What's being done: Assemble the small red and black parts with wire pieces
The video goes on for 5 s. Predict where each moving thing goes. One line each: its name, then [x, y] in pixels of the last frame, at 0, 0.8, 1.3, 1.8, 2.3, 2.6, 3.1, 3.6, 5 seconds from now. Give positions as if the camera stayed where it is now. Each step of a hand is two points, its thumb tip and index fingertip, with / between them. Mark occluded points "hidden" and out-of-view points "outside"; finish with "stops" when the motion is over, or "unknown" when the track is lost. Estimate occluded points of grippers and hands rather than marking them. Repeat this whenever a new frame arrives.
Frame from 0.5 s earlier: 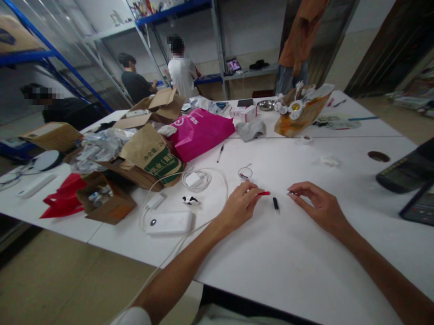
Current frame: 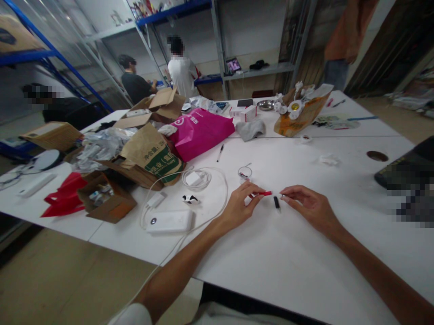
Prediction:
small red plastic part: [265, 193] [271, 201] stops
left hand: [265, 196]/[269, 194] [270, 204]/[272, 201] stops
right hand: [283, 199]/[283, 194] [279, 207]/[278, 202] [279, 206]/[278, 201] [282, 205]/[278, 202] [281, 206]/[278, 204] [280, 204]/[279, 207] [280, 204]/[280, 210] [280, 206]/[278, 203] [280, 205]/[282, 212]

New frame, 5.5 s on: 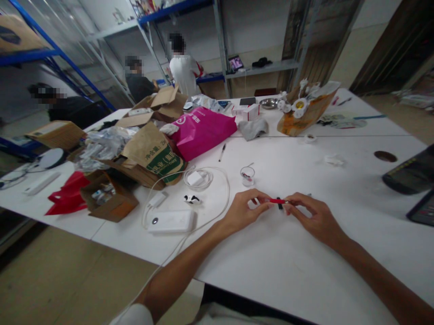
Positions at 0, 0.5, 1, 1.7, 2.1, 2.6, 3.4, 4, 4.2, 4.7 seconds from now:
small red plastic part: [277, 201] [277, 203] [275, 202] [239, 163] [247, 172] stops
small black plastic part: [279, 204] [279, 204] [279, 204] [279, 204] [279, 204] [279, 204] [283, 203] [268, 184] [269, 187] [278, 194]
thin metal wire piece: hidden hidden hidden [309, 187] [311, 193] [310, 195] [308, 187] [303, 189] [301, 190] [290, 195]
left hand: [274, 205]/[273, 203] [272, 204]/[272, 202] [272, 204]/[272, 203] [245, 164]/[242, 159] [248, 166]/[249, 165] [244, 170]/[247, 169] [288, 209]/[277, 208] [271, 189]/[265, 190] [274, 195]/[269, 191] [276, 196]/[274, 190]
right hand: [285, 206]/[284, 206] [286, 208]/[284, 208] [283, 206]/[284, 211] [310, 190]/[309, 187] [310, 197]/[311, 190] [310, 195]/[310, 196] [310, 190]/[308, 188] [304, 192]/[304, 191] [301, 193]/[301, 192] [291, 199]/[291, 195]

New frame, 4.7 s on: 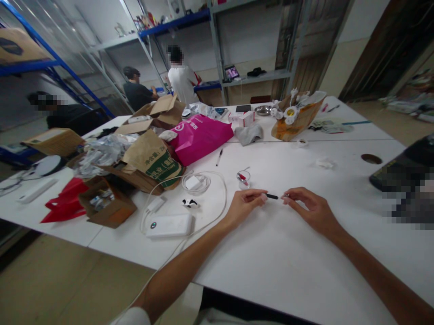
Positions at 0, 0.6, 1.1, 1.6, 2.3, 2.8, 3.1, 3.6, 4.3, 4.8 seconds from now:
right hand: [284, 200]/[285, 197] [281, 203]/[282, 199] [281, 203]/[280, 198] [282, 204]/[281, 199] [282, 203]/[281, 200] [283, 200]/[284, 208] [282, 202]/[282, 199] [282, 202]/[282, 201] [283, 201]/[284, 203] [284, 201]/[285, 205]

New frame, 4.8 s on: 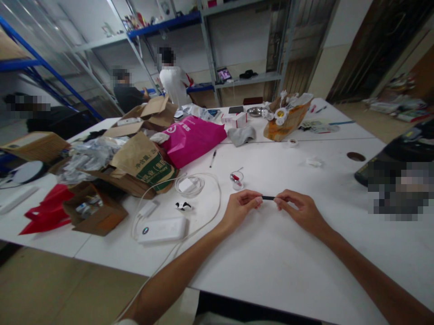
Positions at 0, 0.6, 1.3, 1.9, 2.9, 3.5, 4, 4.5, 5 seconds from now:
small black plastic part: [269, 198] [269, 200] [269, 198] [264, 185] [232, 180] stops
left hand: [265, 199]/[262, 198] [266, 204]/[263, 200] [266, 202]/[263, 200] [250, 189]/[250, 189] [237, 184]/[235, 176] [233, 181]/[233, 179] [238, 184]/[234, 178] [238, 183]/[233, 180] [236, 183]/[235, 176]
right hand: [276, 200]/[277, 204] [276, 200]/[280, 211] [276, 199]/[278, 205] [270, 187]/[271, 185] [234, 176]/[235, 175] [232, 179]/[234, 179] [237, 177]/[236, 179] stops

